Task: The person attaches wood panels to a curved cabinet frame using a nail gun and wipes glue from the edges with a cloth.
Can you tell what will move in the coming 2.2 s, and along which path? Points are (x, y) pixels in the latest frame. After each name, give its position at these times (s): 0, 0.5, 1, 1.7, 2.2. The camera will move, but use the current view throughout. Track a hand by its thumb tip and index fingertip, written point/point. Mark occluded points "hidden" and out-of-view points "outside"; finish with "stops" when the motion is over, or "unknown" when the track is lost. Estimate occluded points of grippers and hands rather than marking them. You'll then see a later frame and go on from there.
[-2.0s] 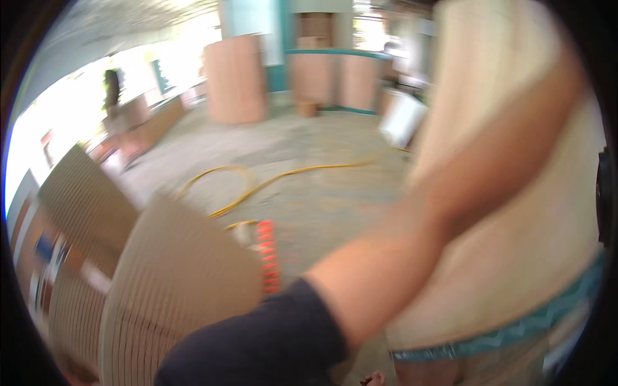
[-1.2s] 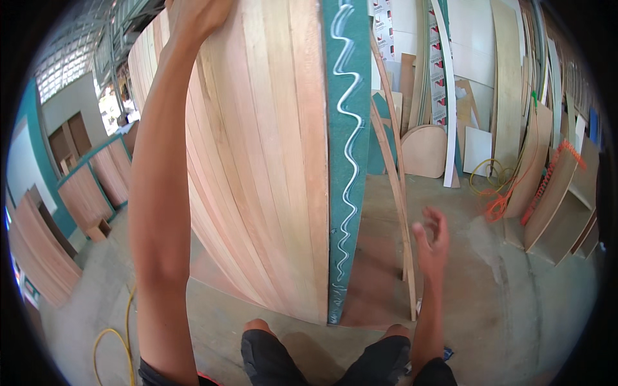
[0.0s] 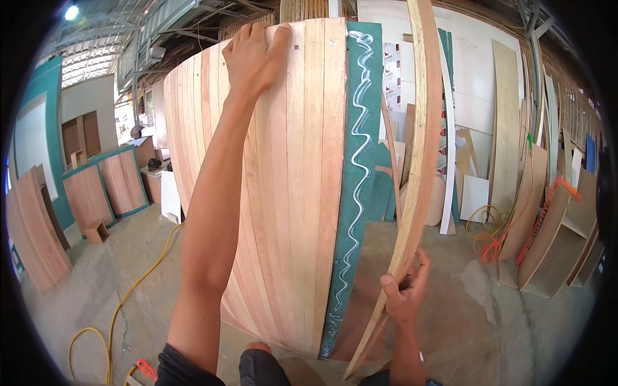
long wooden plank: (421, 179) (423, 202) (444, 222) (395, 178) (382, 178)
left hand: (283, 29)/(265, 26) (275, 38)/(270, 35) (268, 31)/(262, 23) (337, 8)/(340, 18) (339, 11)/(339, 25)
right hand: (385, 274)/(407, 250) (421, 272)/(392, 247) (429, 278)/(413, 252) (342, 281)/(375, 264) (336, 275)/(369, 260)

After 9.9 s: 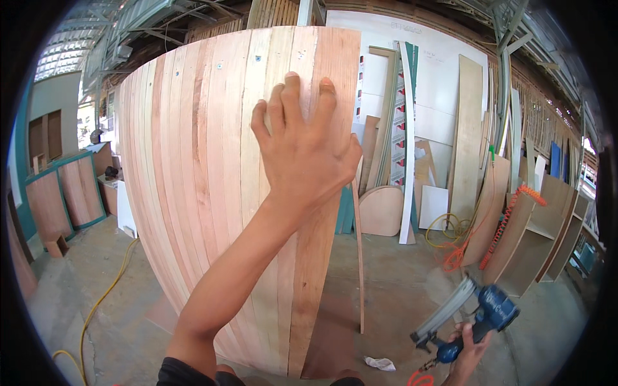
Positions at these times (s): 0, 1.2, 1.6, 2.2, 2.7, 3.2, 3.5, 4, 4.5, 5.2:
long wooden plank: (322, 217) (324, 199) (329, 199) (323, 209) (318, 206) (317, 227) stops
blue nail gun with orange coiled hose: (475, 317) (448, 243) (472, 180) (450, 115) (437, 97) (436, 87) (421, 82) (404, 66) (484, 227) (360, 341)
left hand: (351, 136)/(331, 86) (345, 73)/(337, 25) (361, 68)/(345, 31) (365, 42)/(330, 40) (360, 37)/(340, 39) (361, 36)/(340, 40) (358, 35)/(334, 40) (355, 31)/(339, 37) (344, 108)/(314, 68) (318, 253)/(270, 220)
right hand: (469, 328)/(475, 320) (424, 257)/(434, 251) (450, 196)/(455, 193) (424, 133)/(430, 137) (414, 105)/(425, 114) (415, 96)/(430, 107) (403, 94)/(419, 100) (388, 79)/(411, 90) (480, 236)/(473, 227) (357, 345)/(353, 341)

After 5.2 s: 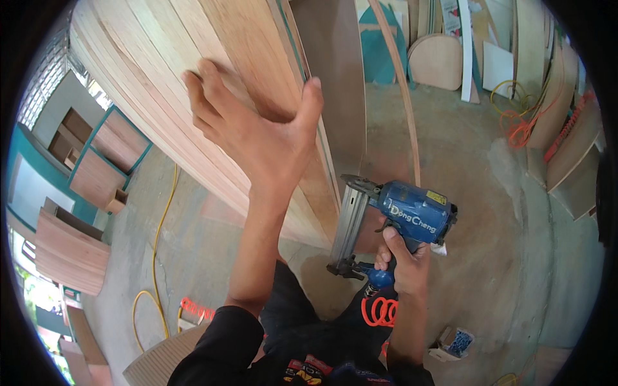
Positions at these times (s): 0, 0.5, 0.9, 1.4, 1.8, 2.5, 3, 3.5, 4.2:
blue nail gun with orange coiled hose: (394, 222) (383, 224) (390, 215) (453, 178) (500, 90) outside hidden hidden (473, 42)
left hand: (310, 87)/(206, 61) (321, 104)/(210, 75) (343, 206)/(285, 182) (350, 195)/(295, 181) (352, 193)/(302, 178) stops
right hand: (388, 228)/(386, 221) (376, 227)/(369, 223) (382, 221)/(379, 216) (421, 201)/(431, 207) (439, 113)/(458, 119) outside outside unknown

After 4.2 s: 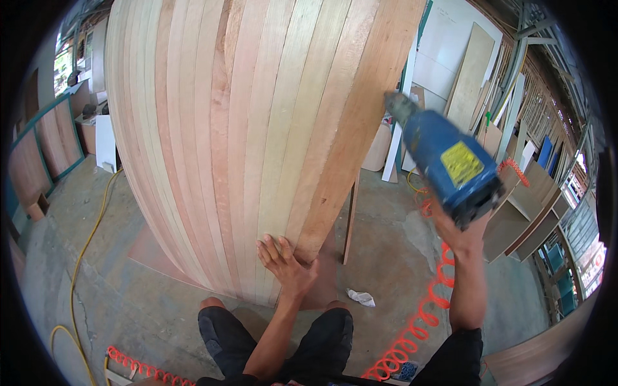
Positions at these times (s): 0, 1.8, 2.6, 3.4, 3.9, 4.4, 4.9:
blue nail gun with orange coiled hose: (444, 164) (341, 282) (308, 320) (277, 330) stops
left hand: (312, 254)/(281, 237) (313, 253)/(277, 236) (307, 292)/(311, 285) (284, 297)/(280, 290) stops
right hand: (426, 188)/(442, 165) (342, 293)/(348, 268) (308, 313)/(307, 319) (284, 326)/(275, 328) stops

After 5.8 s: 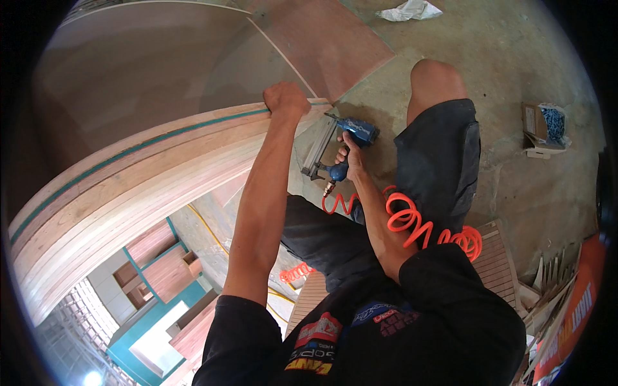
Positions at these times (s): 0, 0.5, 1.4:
left hand: (301, 107)/(291, 100) (302, 108)/(293, 103) (289, 92)/(280, 85)

